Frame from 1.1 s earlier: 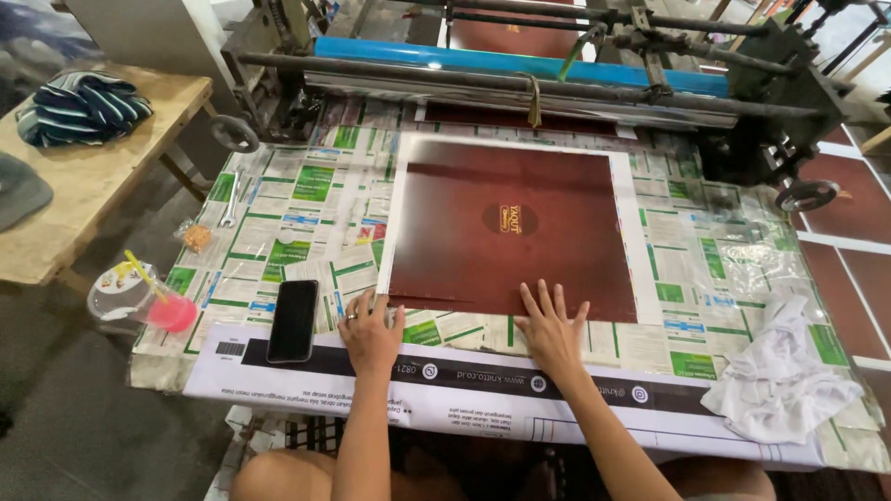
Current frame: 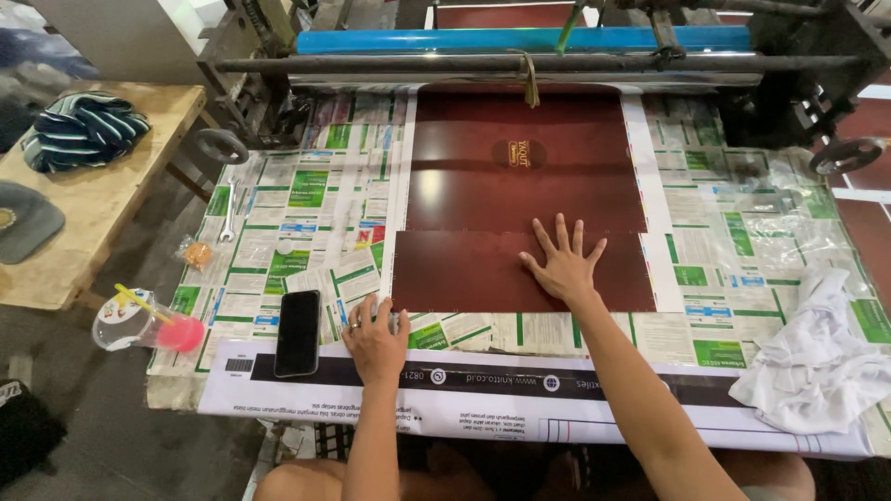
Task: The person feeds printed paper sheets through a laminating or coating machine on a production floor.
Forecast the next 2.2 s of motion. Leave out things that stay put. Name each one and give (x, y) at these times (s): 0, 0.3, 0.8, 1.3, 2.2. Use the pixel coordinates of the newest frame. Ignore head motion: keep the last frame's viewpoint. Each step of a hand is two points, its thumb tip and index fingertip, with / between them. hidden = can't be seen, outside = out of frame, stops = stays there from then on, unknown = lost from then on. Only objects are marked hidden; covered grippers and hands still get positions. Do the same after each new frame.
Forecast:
maroon printed sheet with gold logo: (522, 159) (525, 150) (524, 118) (524, 118) hidden
maroon printed sheet with gold logo: (518, 270) (518, 270) (518, 270) (528, 262) (509, 208)
left hand: (403, 315)/(389, 303) (404, 315)/(390, 303) (401, 310)/(386, 301) (381, 310)/(359, 288) (402, 313)/(387, 294)
right hand: (521, 255)/(537, 220) (521, 244)/(537, 208) (513, 298)/(526, 245) (533, 300)/(526, 271) (527, 292)/(541, 255)

